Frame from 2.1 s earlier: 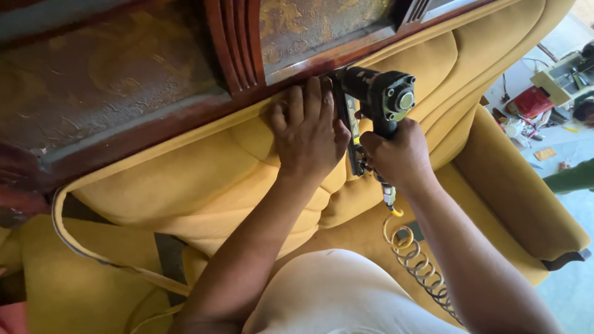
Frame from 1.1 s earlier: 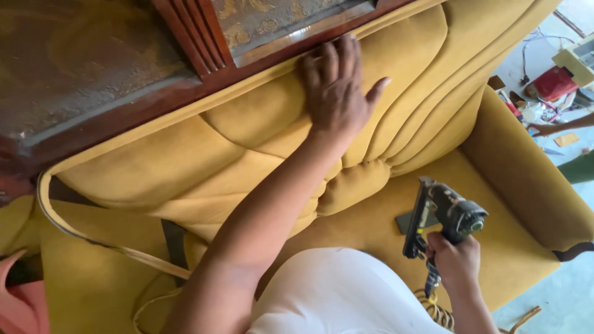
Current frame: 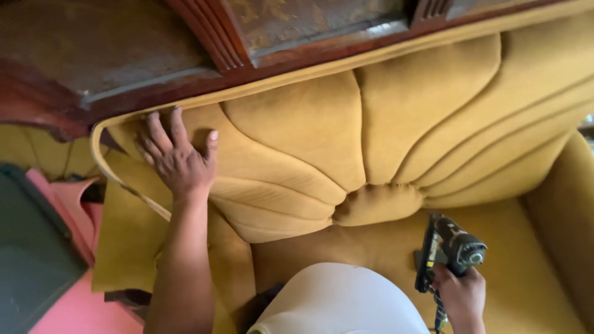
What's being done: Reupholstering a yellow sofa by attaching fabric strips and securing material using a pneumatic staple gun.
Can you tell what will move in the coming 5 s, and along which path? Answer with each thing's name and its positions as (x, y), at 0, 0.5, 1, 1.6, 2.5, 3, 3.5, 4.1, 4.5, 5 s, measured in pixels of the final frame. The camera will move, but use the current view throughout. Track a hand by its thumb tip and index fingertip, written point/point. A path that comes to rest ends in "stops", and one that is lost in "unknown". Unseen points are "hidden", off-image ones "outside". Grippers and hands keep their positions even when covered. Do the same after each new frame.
black pneumatic staple gun: (450, 251) (510, 185) (479, 175) outside (551, 266) (534, 258) (477, 188) (411, 99) (413, 96) (413, 104)
left hand: (216, 132)/(175, 110) (183, 145)/(142, 131) (258, 139)/(220, 113) (369, 83)/(374, 56) (348, 67)/(347, 60) (345, 70)/(344, 69) (345, 76)/(352, 59) (347, 81)/(354, 66) (344, 84)/(350, 68) (340, 84)/(350, 62)
right hand: (439, 265)/(441, 272) (486, 204)/(502, 173) (453, 196)/(463, 171) outside (511, 278)/(524, 280) (504, 275)/(507, 276) (449, 209)/(457, 205) (397, 119)/(398, 131) (399, 110)/(402, 131) (397, 121)/(399, 129)

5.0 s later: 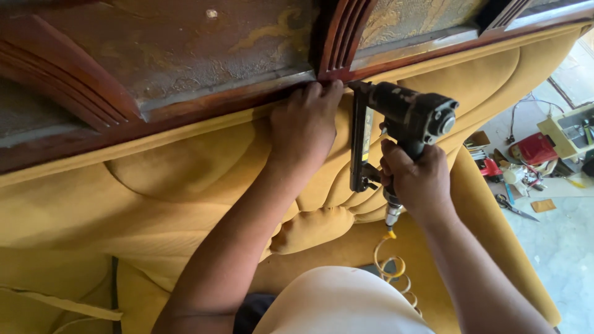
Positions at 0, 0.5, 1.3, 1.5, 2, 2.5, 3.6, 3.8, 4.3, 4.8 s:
black pneumatic staple gun: (399, 125) (393, 133) (391, 130) (390, 132) (391, 132) (390, 123) (381, 117) (382, 119) (373, 127) (373, 130)
left hand: (321, 103)/(332, 80) (324, 86)/(330, 92) (323, 107)/(331, 95) (324, 111)/(332, 98) (340, 128)/(340, 100) (346, 132)/(338, 104) (327, 126)/(321, 98) (328, 130)/(322, 105) (322, 135)/(317, 105) (311, 115)/(308, 88)
right hand: (386, 141)/(385, 149) (379, 156)/(377, 155) (376, 153)/(374, 161) (377, 155)/(376, 159) (381, 160)/(379, 146) (379, 155)/(375, 141) (370, 150)/(361, 128) (369, 151)/(361, 130) (359, 159)/(355, 137) (358, 158)/(356, 133)

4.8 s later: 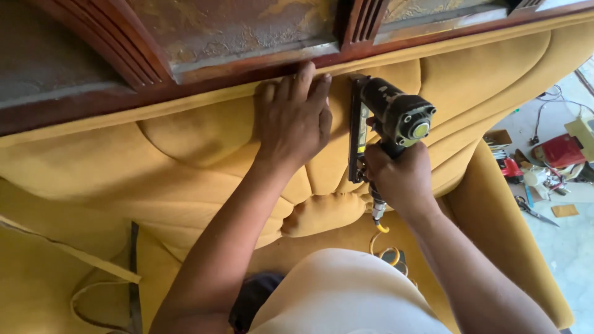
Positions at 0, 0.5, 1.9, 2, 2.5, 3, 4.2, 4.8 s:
black pneumatic staple gun: (389, 122) (392, 127) (381, 113) (387, 112) (449, 220) (477, 262) (496, 269) (498, 240)
left hand: (326, 104)/(325, 76) (314, 81)/(323, 64) (328, 90)/(330, 73) (326, 87)/(328, 72) (336, 81)/(335, 76) (418, 126)/(406, 73) (413, 121)/(379, 74) (386, 104)/(382, 78)
right hand: (372, 150)/(371, 126) (375, 155)/(374, 129) (368, 141)/(369, 137) (373, 142)/(373, 134) (432, 240)/(434, 227) (460, 277)/(465, 261) (480, 283)/(484, 274) (485, 255)/(485, 259)

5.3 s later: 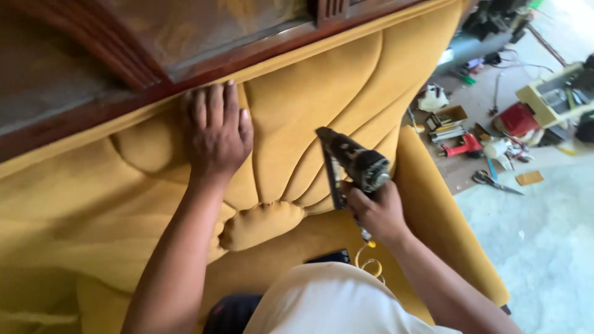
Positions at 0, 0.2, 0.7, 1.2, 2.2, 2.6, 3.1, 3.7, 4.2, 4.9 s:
black pneumatic staple gun: (352, 167) (325, 153) (283, 128) (289, 123) (267, 115) (268, 121) (266, 121) (263, 115) (252, 120) (246, 112)
left hand: (247, 113)/(230, 82) (243, 113)/(226, 82) (239, 112)/(220, 83) (203, 84)/(208, 60) (215, 95)/(215, 78) (218, 103)/(220, 86) (216, 110)/(220, 91) (189, 110)/(189, 91) (195, 111)/(188, 89) (195, 105)/(187, 90)
right hand: (350, 189)/(347, 192) (321, 173)/(322, 181) (273, 150)/(272, 142) (275, 140)/(276, 127) (255, 139)/(255, 124) (261, 144)/(258, 131) (258, 143)/(260, 125) (257, 139)/(255, 119) (246, 147)/(243, 126) (241, 140)/(238, 119)

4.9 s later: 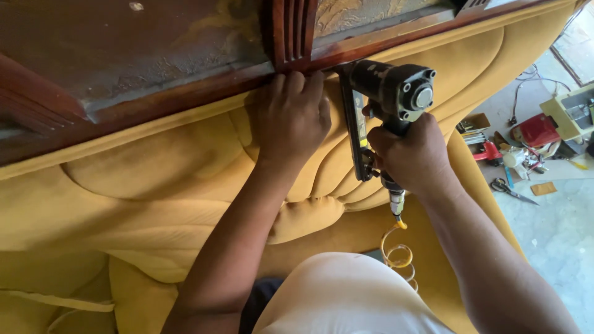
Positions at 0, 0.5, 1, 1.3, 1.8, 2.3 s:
black pneumatic staple gun: (386, 106) (380, 113) (370, 110) (387, 130) (442, 207) (448, 189)
left hand: (321, 95)/(320, 79) (319, 103)/(317, 82) (302, 94)/(302, 72) (301, 95)/(302, 72) (320, 94)/(322, 70) (365, 57)/(359, 56)
right hand: (379, 134)/(371, 113) (368, 144)/(360, 122) (362, 137)/(353, 118) (372, 156)/(369, 139) (426, 226)/(423, 206) (432, 210)/(429, 194)

